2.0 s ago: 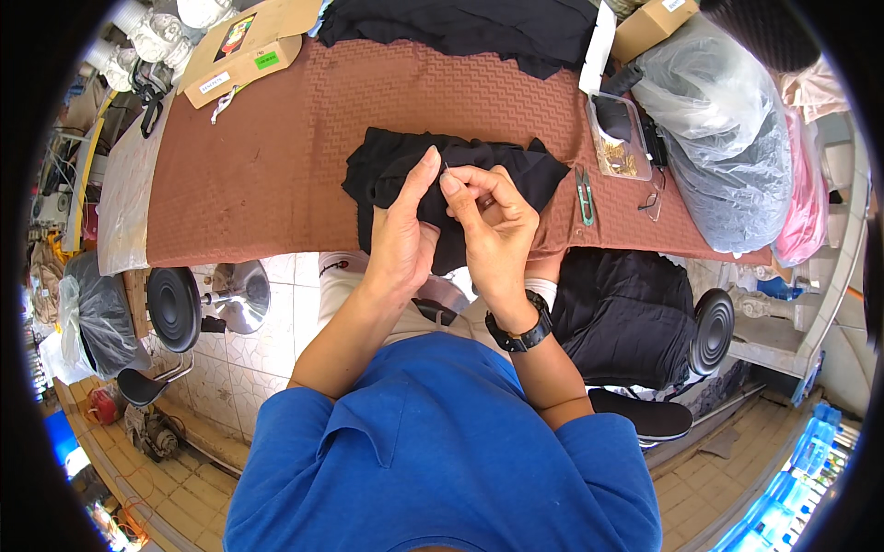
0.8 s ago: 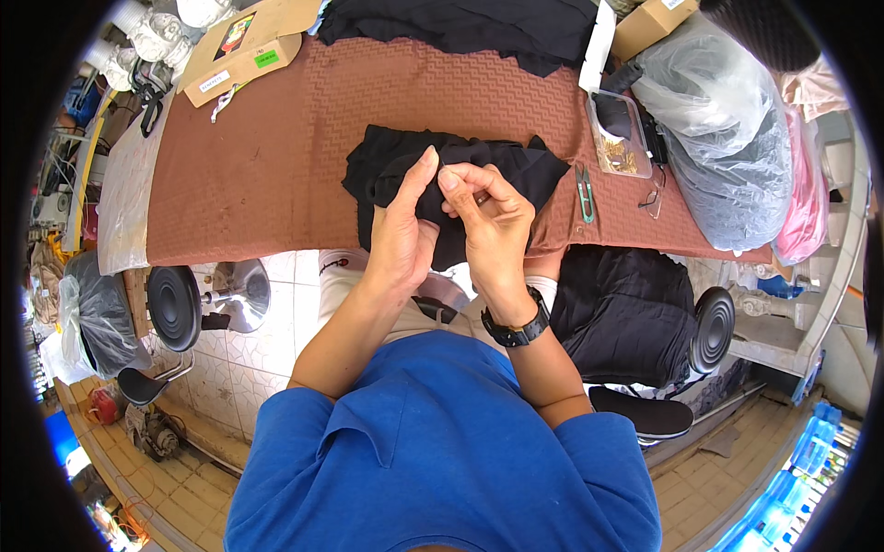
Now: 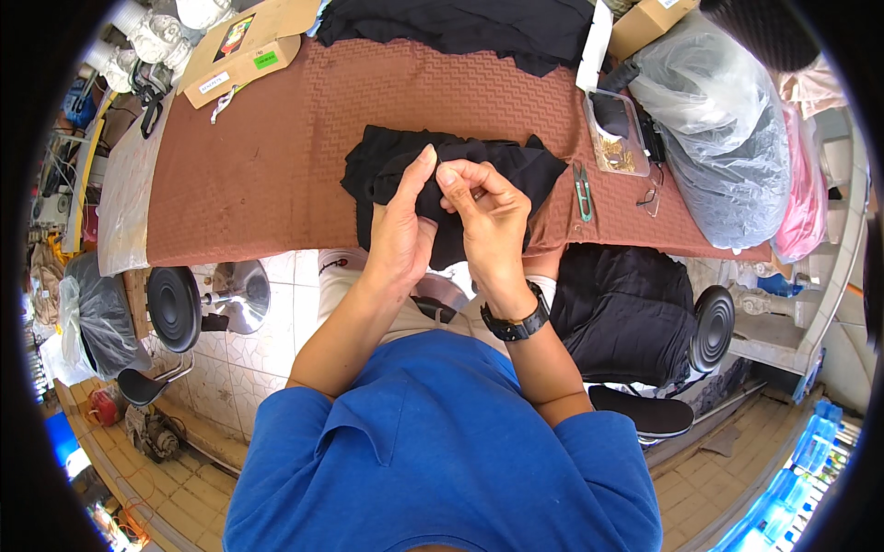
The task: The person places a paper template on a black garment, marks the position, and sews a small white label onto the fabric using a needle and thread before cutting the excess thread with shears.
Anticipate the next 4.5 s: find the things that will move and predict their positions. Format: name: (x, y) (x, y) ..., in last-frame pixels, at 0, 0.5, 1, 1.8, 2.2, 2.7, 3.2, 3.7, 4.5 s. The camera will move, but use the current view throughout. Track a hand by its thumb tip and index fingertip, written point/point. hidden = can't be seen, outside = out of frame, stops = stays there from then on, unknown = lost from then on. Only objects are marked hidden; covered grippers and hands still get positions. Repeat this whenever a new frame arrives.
sewing needle with thread: (441, 163) (439, 161) (442, 154) (442, 166) (459, 166) (460, 168) (450, 156) (445, 160) (469, 134)
left hand: (415, 154)/(434, 151) (428, 155)/(431, 162) (423, 155)/(436, 158) (412, 158)/(425, 148) (458, 179)/(451, 160) (460, 178)/(455, 165) (439, 167)/(441, 159) (443, 167)/(445, 163) (449, 176)/(447, 171)
right hand: (440, 173)/(440, 164) (443, 170)/(442, 165) (451, 163)/(453, 164) (461, 164)/(467, 167) (462, 149)/(466, 147) (466, 150)/(470, 148) (452, 189)/(455, 183) (452, 191)/(461, 178) (478, 116)/(480, 119)

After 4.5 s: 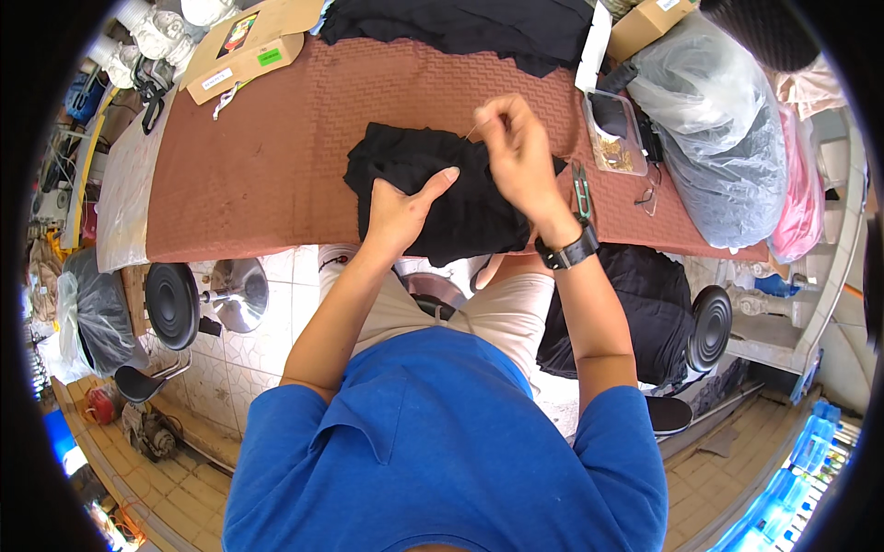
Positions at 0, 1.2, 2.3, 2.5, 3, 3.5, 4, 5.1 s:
sewing needle with thread: (471, 131) (593, 17) hidden hidden (406, 182) (407, 181) (409, 181) (416, 182)
green thread snips: (581, 190) (581, 190) (588, 190) (544, 174) (411, 210) (416, 206) (418, 204) (423, 209)
left hand: (451, 173)/(448, 167) (439, 187)/(431, 176) (433, 152)/(422, 158) (410, 154)/(409, 163) (397, 162)/(400, 169) (397, 164)/(402, 172) (401, 172)/(407, 177) (407, 169)/(411, 176)
right hand: (480, 114)/(481, 117) (590, 2)/(588, 6) (585, 197)/(593, 197) (541, 188)/(537, 188) (418, 196)/(397, 220) (422, 188)/(403, 211) (423, 187)/(405, 208) (430, 189)/(414, 210)

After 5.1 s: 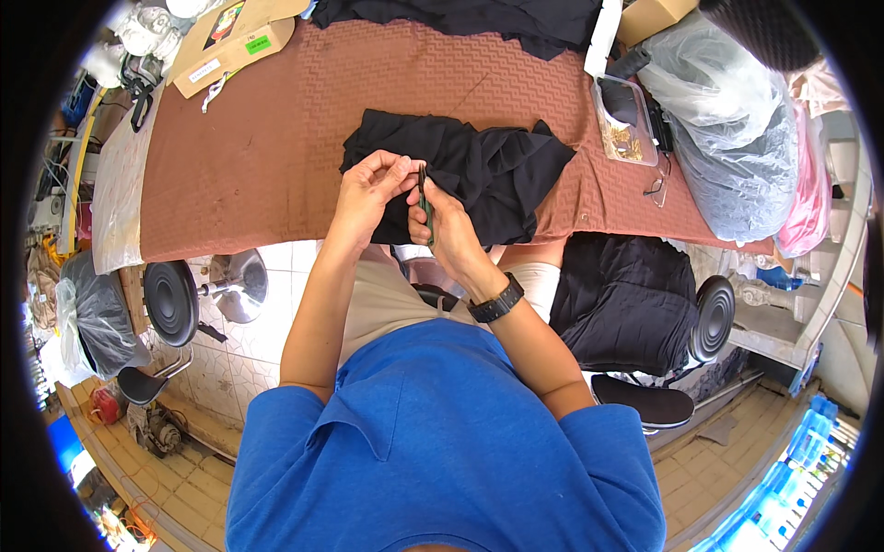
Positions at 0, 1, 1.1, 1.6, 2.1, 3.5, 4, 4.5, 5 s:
sewing needle with thread: (417, 171) (415, 175) (419, 167) (471, 172) (464, 181) (436, 175) (428, 188) (446, 187) (466, 173)
green thread snips: (425, 201) (614, 192) stops
left hand: (407, 158)/(411, 165) (373, 161)/(381, 166) (318, 160)/(324, 162) (231, 216)/(248, 227) (408, 196)/(426, 141) (416, 184)/(415, 180) (421, 180)/(418, 177) (437, 189)/(434, 190) (459, 181)/(458, 164)
right hand: (432, 179)/(415, 201) (442, 177)/(436, 176) (472, 179)/(461, 187) (563, 168)/(554, 170) (472, 180)/(467, 171) (451, 181)/(449, 172) (440, 197)/(442, 191) (453, 188)/(455, 184) (462, 183)/(464, 176)

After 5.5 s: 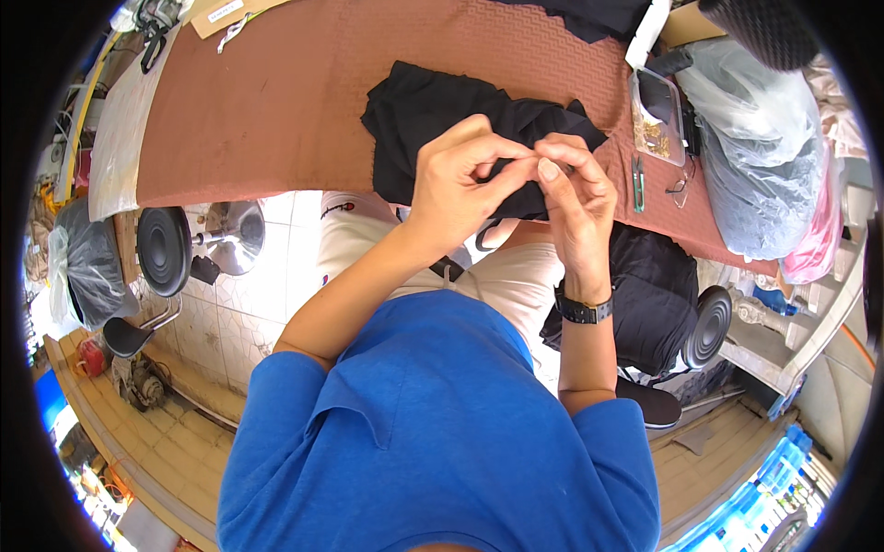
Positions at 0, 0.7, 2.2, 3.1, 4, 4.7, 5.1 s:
black garment: (470, 142) (470, 142) (470, 142) (470, 142) (476, 81) (463, 112) (478, 18)
sewing needle with thread: (536, 155) (454, 150) (627, 232) hidden hidden hidden hidden
left hand: (530, 165)/(528, 156) (442, 155)/(438, 150) (496, 235)/(494, 241) (454, 226)/(459, 210) (353, 0)/(408, 12) (324, 39)/(347, 38) (198, 14)/outside
right hand: (541, 168)/(542, 146) (748, 225)/(746, 228) (705, 216)/(700, 215) (669, 109)/(665, 89) (604, 20)/(572, 21) (663, 32)/(647, 19) (740, 47)/(733, 34)

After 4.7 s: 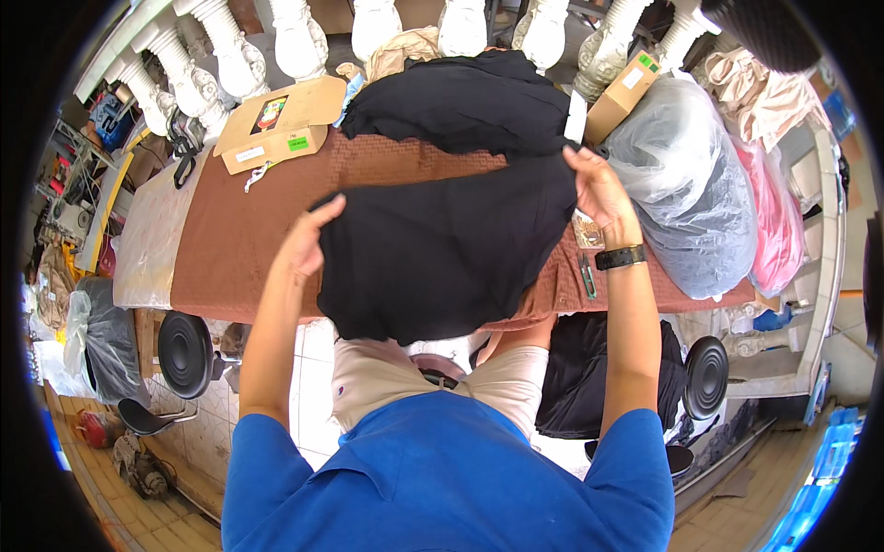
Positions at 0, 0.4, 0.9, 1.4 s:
black garment: (439, 251) (436, 187) (444, 133) (430, 243)
left hand: (341, 199)/(355, 198) (256, 164)/(279, 151) (279, 128)/(296, 124) (307, 294)/(294, 289)
right hand: (568, 150)/(556, 143) (619, 133)/(611, 125) (599, 110)/(603, 105) (546, 285)/(547, 276)

